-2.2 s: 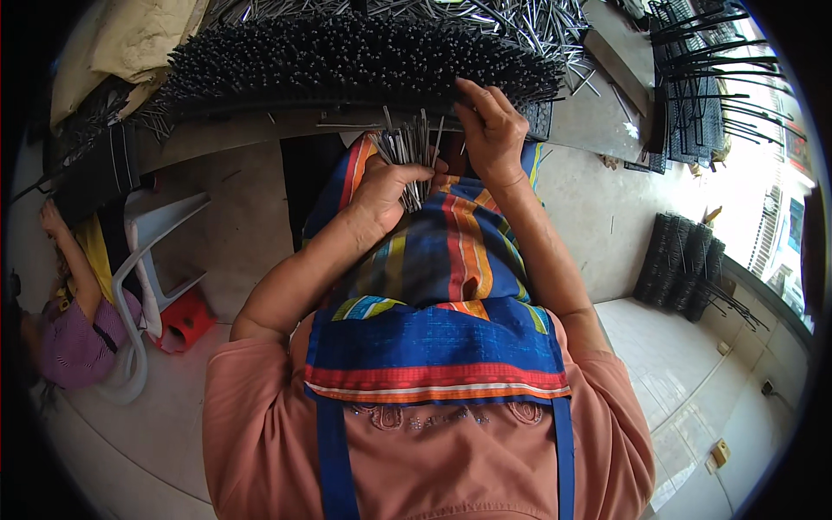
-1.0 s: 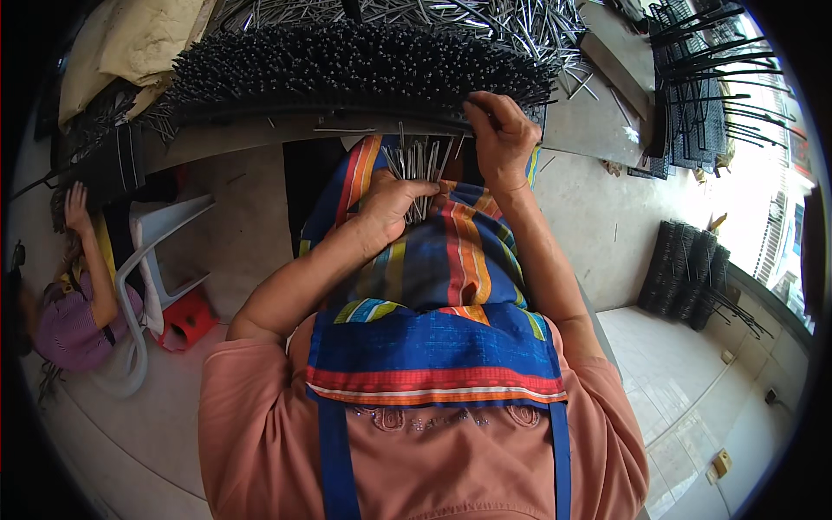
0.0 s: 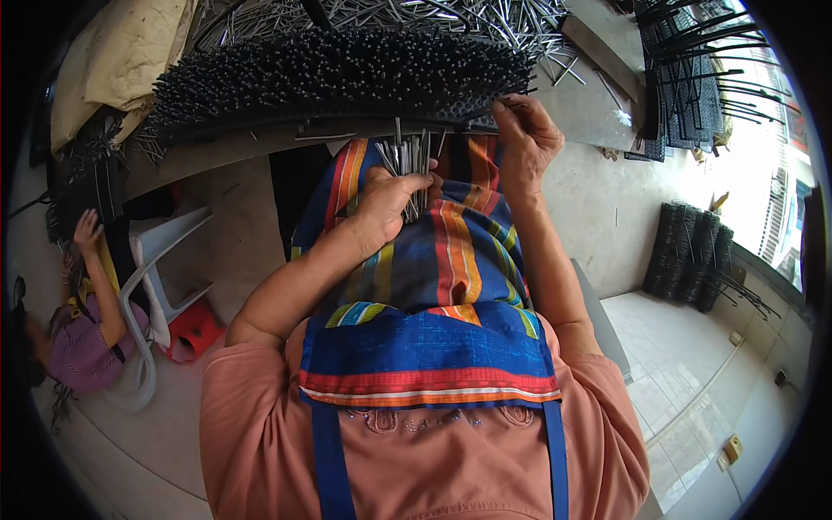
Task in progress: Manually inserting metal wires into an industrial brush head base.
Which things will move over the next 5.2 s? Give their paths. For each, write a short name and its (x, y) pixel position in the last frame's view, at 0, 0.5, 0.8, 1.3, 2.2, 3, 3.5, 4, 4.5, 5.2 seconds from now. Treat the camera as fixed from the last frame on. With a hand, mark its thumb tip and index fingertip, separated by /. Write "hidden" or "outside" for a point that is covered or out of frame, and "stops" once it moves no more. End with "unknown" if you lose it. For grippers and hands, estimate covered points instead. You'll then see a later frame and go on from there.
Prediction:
bundle of short metal wires: (412, 164) (417, 163) (418, 163) (420, 159) (437, 185) (451, 156) (451, 152) (448, 153) (449, 154) (456, 164)
left hand: (429, 177)/(432, 162) (434, 181)/(441, 169) (437, 179)/(442, 162) (441, 175)/(446, 155) (454, 204)/(461, 190) (476, 172)/(478, 159) (475, 167)/(479, 155) (472, 168)/(476, 156) (470, 171)/(473, 156) (475, 182)/(479, 166)
right hand: (495, 106)/(498, 104) (486, 98)/(491, 93) (480, 98)/(486, 92) (474, 101)/(473, 94) (525, 87)/(527, 85) (506, 94)/(509, 88) (506, 91)/(510, 84) (503, 93)/(509, 81) (515, 82)/(518, 77) (537, 110)/(546, 92)

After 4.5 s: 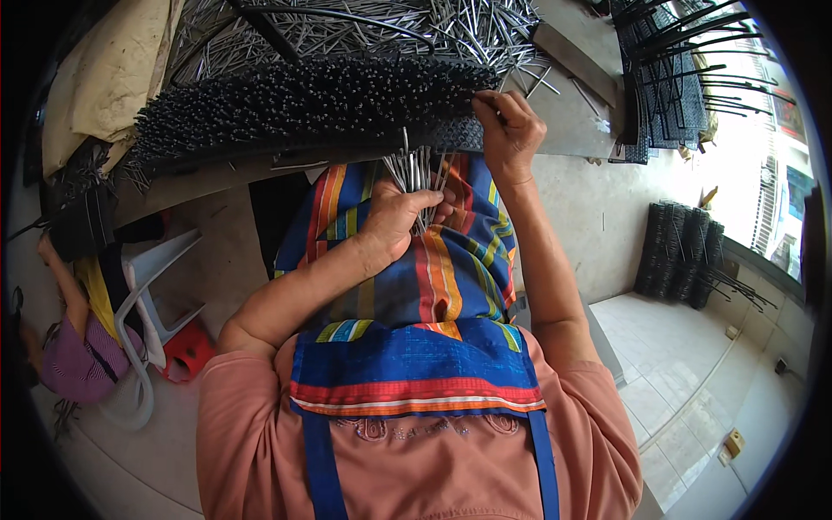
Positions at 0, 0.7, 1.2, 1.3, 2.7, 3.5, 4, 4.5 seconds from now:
bundle of short metal wires: (417, 179) (425, 188) (430, 174) (427, 174) (434, 174) (435, 172) (417, 196) (435, 171)
left hand: (439, 195)/(442, 180) (445, 205)/(449, 189) (452, 187)/(455, 175) (452, 185)/(454, 173) (455, 187)/(459, 177) (459, 190)/(463, 176) (435, 217)/(444, 208) (458, 186)/(463, 172)
right hand: (482, 102)/(485, 96) (505, 128)/(514, 109) (481, 111)/(483, 107) (483, 108)/(487, 103) (488, 112)/(492, 106) (482, 143)/(482, 142) (486, 118)/(486, 106) (482, 142)/(480, 140)

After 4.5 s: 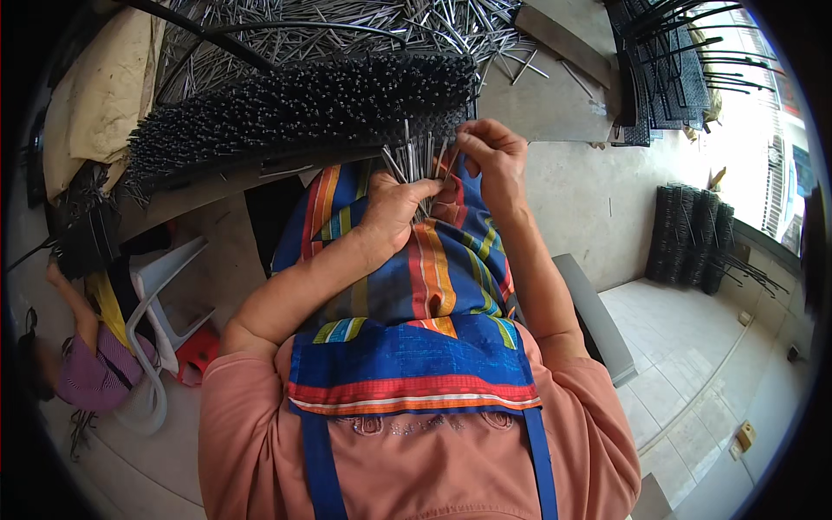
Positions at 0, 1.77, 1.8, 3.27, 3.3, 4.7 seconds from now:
bundle of short metal wires: (416, 168) (393, 176) (393, 177) (399, 208) (397, 207) (396, 172)
left hand: (440, 181)/(445, 167) (411, 187)/(413, 173) (411, 188)/(415, 174) (408, 216)/(418, 208) (408, 216)/(417, 209) (416, 184)/(418, 171)
right hand: (462, 134)/(459, 132) (433, 109)/(436, 104) (431, 108)/(433, 102) (465, 110)/(464, 104) (464, 110)/(463, 104) (450, 118)/(451, 110)

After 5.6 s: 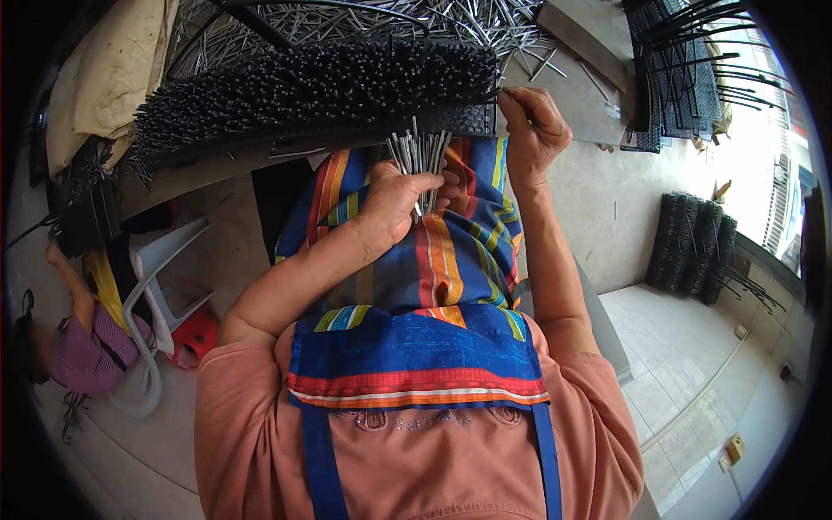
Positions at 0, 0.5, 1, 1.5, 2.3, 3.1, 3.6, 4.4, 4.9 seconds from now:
bundle of short metal wires: (420, 161) (420, 165) (423, 163) (421, 171) (423, 169) (409, 179) (407, 181) (397, 163) (406, 167)
left hand: (440, 177)/(444, 160) (442, 180)/(445, 163) (448, 179)/(453, 164) (438, 183)/(443, 174) (445, 184)/(451, 173) (423, 196)/(433, 184) (421, 196)/(432, 185) (417, 173)/(422, 169) (431, 177)/(440, 165)
right hand: (505, 97)/(510, 96) (484, 107)/(489, 104) (478, 123)/(482, 120) (524, 103)/(528, 99) (498, 101)/(500, 97) (485, 110)/(488, 110) (473, 103)/(476, 100) (453, 101)/(451, 90) (431, 154)/(434, 156)

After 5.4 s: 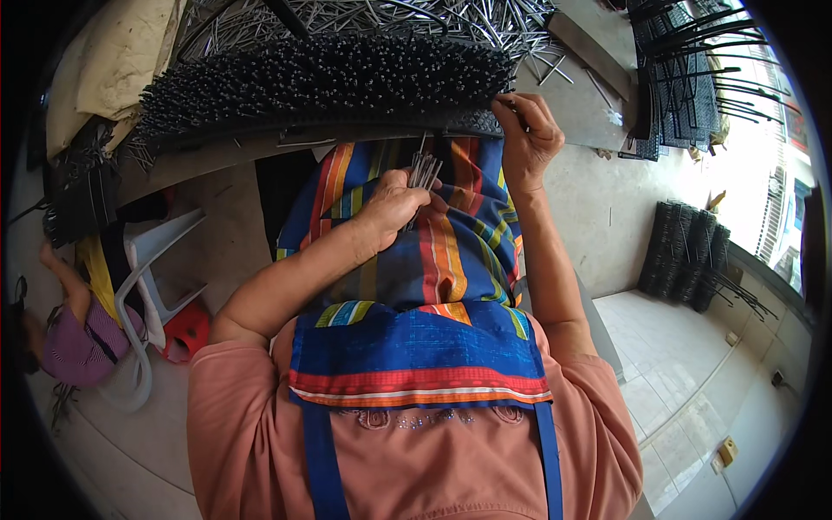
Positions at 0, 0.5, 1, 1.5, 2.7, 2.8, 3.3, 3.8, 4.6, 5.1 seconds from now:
bundle of short metal wires: (421, 178) (422, 168) (423, 157) (435, 153) (428, 162) (428, 160) (437, 153) stops
single metal wire: hidden hidden hidden hidden hidden hidden hidden (497, 140) (513, 113) hidden
left hand: (429, 191)/(441, 183) (433, 183)/(443, 173) (440, 169)/(446, 163) (455, 162)/(459, 152) (441, 174)/(446, 171) (444, 170)/(449, 166) (453, 163)/(459, 153) (449, 162)/(457, 159) (447, 168)/(456, 166) (450, 166)/(455, 166)
right hand: (499, 103)/(501, 99) (486, 101)/(490, 92) (483, 100)/(490, 94) (475, 126)/(477, 121) (496, 103)/(502, 97) (496, 107)/(500, 99) (504, 109)/(507, 102) (515, 130)/(512, 134) (523, 119)/(526, 111) (516, 116)/(518, 110)

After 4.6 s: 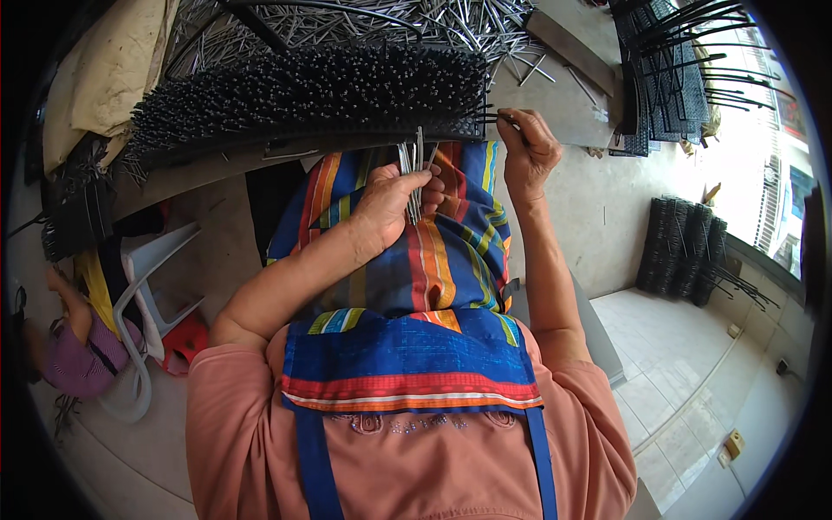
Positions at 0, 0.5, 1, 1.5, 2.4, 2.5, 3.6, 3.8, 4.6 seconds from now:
bundle of short metal wires: (413, 165) (416, 164) (414, 168) (391, 165) (392, 169) (394, 168) (401, 176) (403, 167) (406, 170)
left hand: (428, 173)/(437, 172) (430, 171)/(436, 172) (429, 177)/(440, 176) (402, 175)/(412, 165) (405, 180)/(408, 168) (410, 179)/(414, 168) (412, 188)/(420, 185) (409, 181)/(418, 176) (423, 175)/(435, 171)
right hand: (502, 121)/(503, 112) (495, 118)/(497, 112) (476, 142)/(481, 138) (475, 120)/(477, 120) (442, 118)/(441, 105) (443, 131)/(445, 121) (469, 111)/(473, 107) (460, 116)/(464, 109) (464, 142)/(461, 145)

